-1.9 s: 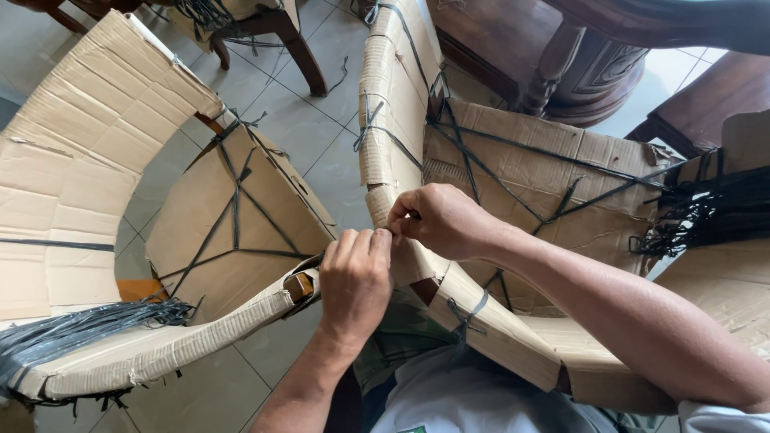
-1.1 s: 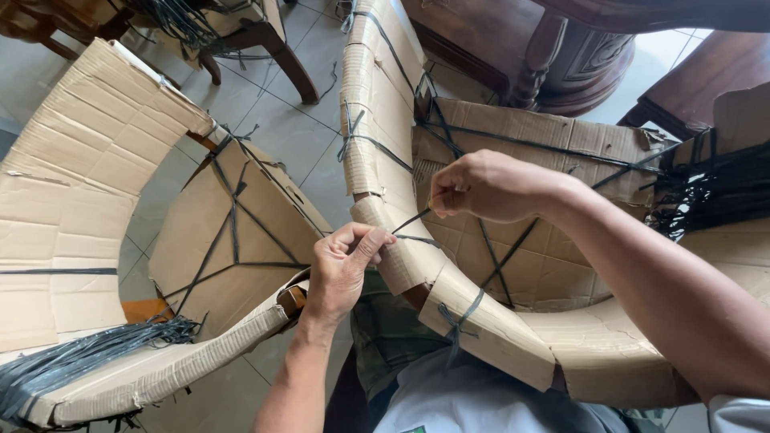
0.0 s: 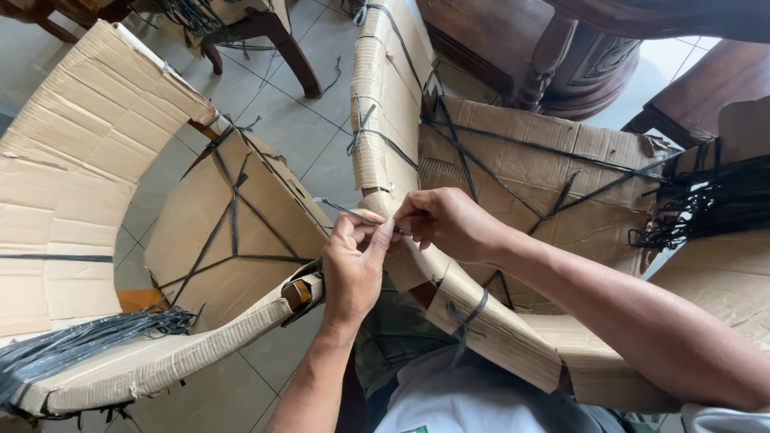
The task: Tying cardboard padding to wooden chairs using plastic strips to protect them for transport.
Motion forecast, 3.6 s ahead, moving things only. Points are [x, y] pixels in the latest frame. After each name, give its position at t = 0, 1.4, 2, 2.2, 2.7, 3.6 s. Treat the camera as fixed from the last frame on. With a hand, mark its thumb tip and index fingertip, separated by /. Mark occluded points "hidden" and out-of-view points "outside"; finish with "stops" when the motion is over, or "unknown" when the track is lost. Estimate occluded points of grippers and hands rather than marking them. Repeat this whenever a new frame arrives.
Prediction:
black plastic strip: [390, 229] [390, 229] [397, 236] [397, 239] [398, 236] [427, 217]
left hand: [391, 223]/[384, 221] [391, 237]/[384, 231] [396, 242]/[391, 233] [392, 244]/[389, 237] [383, 259]/[381, 256] [413, 122]/[357, 77]
right hand: [402, 225]/[395, 227] [396, 229]/[400, 234] [394, 230]/[398, 234] [394, 231]/[404, 234] [399, 214]/[408, 223] [400, 262]/[408, 194]

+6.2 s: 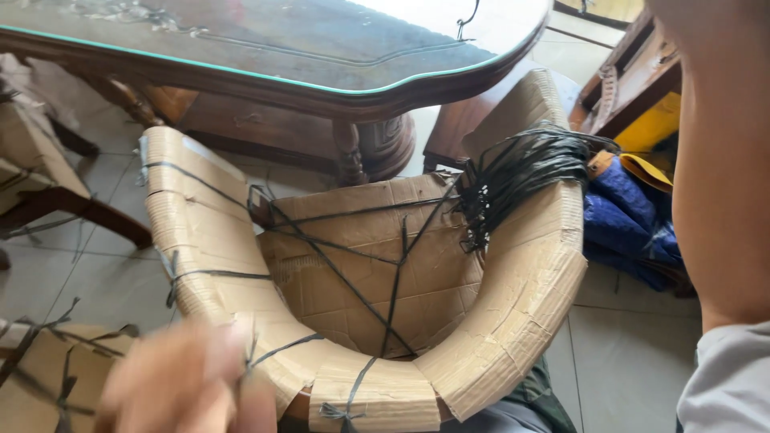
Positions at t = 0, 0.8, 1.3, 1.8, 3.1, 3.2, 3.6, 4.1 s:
black plastic strip: hidden [261, 202] [259, 206] [288, 198] [281, 294] [276, 283] [315, 215] [311, 244]
left hand: [230, 331]/[203, 288] [81, 278]/[108, 307] outside outside/[20, 347] [261, 295]/[260, 295] [243, 287]/[248, 291] [182, 260]/[197, 263] [294, 252]/[306, 249]

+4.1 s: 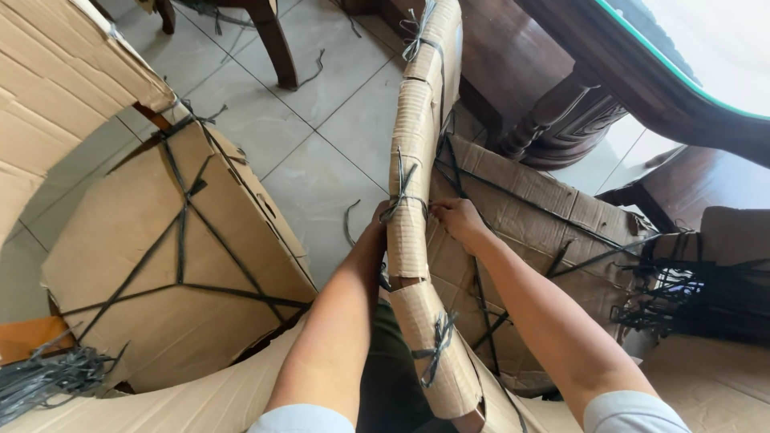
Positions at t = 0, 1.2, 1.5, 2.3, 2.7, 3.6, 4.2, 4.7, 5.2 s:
black plastic strip: [427, 207] [372, 144] [438, 163] [424, 141] [427, 142] [429, 131] [414, 138] [416, 143] [420, 152]
left hand: [401, 200]/[412, 205] [338, 74]/[348, 82] [407, 103]/[413, 108] [441, 139]/[436, 145] [429, 135]/[432, 141] [417, 132]/[421, 141] [419, 133]/[421, 143] [421, 137]/[422, 143] [420, 136]/[415, 142]
right hand: [435, 208]/[430, 210] [464, 189]/[462, 203] [478, 148]/[475, 165] [425, 136]/[438, 125] [434, 138]/[438, 139] [467, 110]/[462, 117] [421, 150]/[412, 121] [418, 150]/[428, 125] [428, 146]/[433, 145]

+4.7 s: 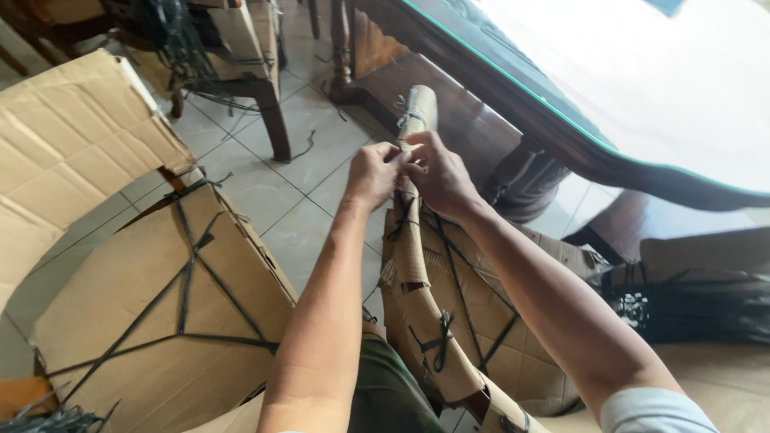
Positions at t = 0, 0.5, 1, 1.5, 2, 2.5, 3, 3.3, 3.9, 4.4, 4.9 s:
black plastic strip: [404, 158] [407, 166] [410, 169] [405, 165] [404, 169] [401, 166] [411, 170] [410, 165] [408, 168] [414, 175] [421, 172]
left hand: [407, 153]/[408, 159] [407, 153]/[403, 159] [410, 157]/[406, 161] [406, 154]/[405, 163] [402, 150]/[397, 165] [395, 149]/[394, 149] [409, 174]/[400, 167] [404, 163]/[400, 165] [395, 173]/[392, 173] [389, 180]/[388, 188] [414, 167]/[415, 168]
right hand: [406, 162]/[412, 144] [413, 160]/[417, 160] [415, 162]/[418, 163] [406, 169]/[414, 158] [404, 181]/[407, 171] [404, 175]/[405, 173] [407, 168]/[407, 173] [410, 164]/[412, 168] [413, 162]/[417, 162] [435, 172]/[439, 180] [455, 150]/[456, 160]

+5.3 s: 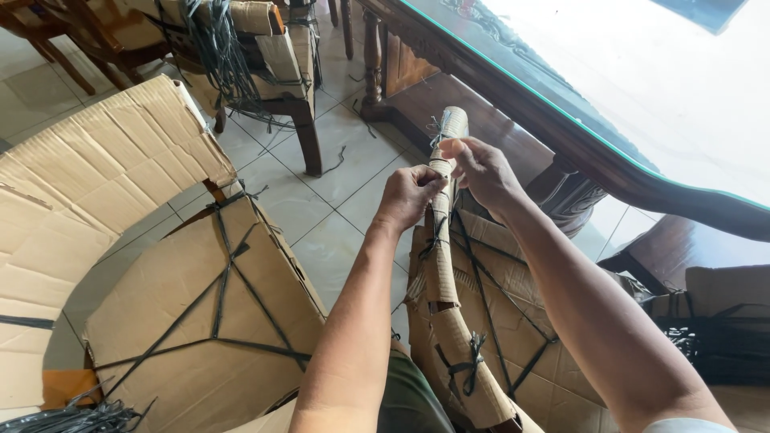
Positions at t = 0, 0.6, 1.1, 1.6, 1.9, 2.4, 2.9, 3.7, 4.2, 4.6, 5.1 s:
left hand: [445, 181]/[443, 180] [442, 172]/[434, 175] [427, 171]/[420, 162] [432, 181]/[421, 154] [425, 175]/[418, 155] [437, 183]/[437, 178] [437, 181]/[432, 181] [422, 192]/[421, 192] [468, 134]/[468, 122] [553, 176]/[550, 152] [567, 279]/[558, 261]
right hand: [448, 151]/[441, 157] [444, 177]/[445, 180] [435, 179]/[439, 169] [435, 182]/[431, 175] [436, 184]/[437, 180] [440, 177]/[440, 184] [439, 178]/[443, 183] [452, 183]/[454, 192] [486, 336]/[471, 331] [637, 353]/[620, 345] [760, 296]/[769, 293]

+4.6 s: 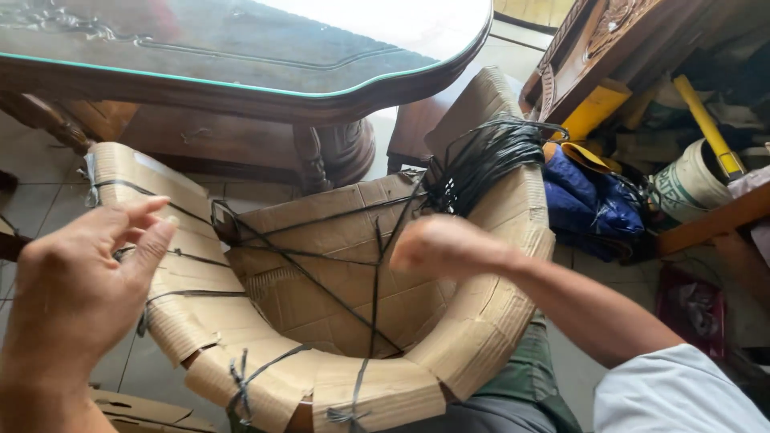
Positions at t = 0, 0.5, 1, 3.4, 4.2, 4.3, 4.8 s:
black plastic strip: hidden hidden [354, 182] [325, 255] [318, 288] [280, 315] [215, 302]
left hand: [167, 225]/[156, 199] [296, 268]/[293, 250] [361, 209]/[337, 169] [79, 401]/[97, 397] [194, 309]/[205, 306] [211, 312]/[219, 308] [193, 315]/[196, 318]
right hand: [409, 259]/[400, 260] [475, 130]/[479, 122] [380, 165]/[381, 156] [489, 99]/[476, 111] [362, 204]/[364, 191] [330, 237]/[313, 203] [237, 291]/[240, 295]

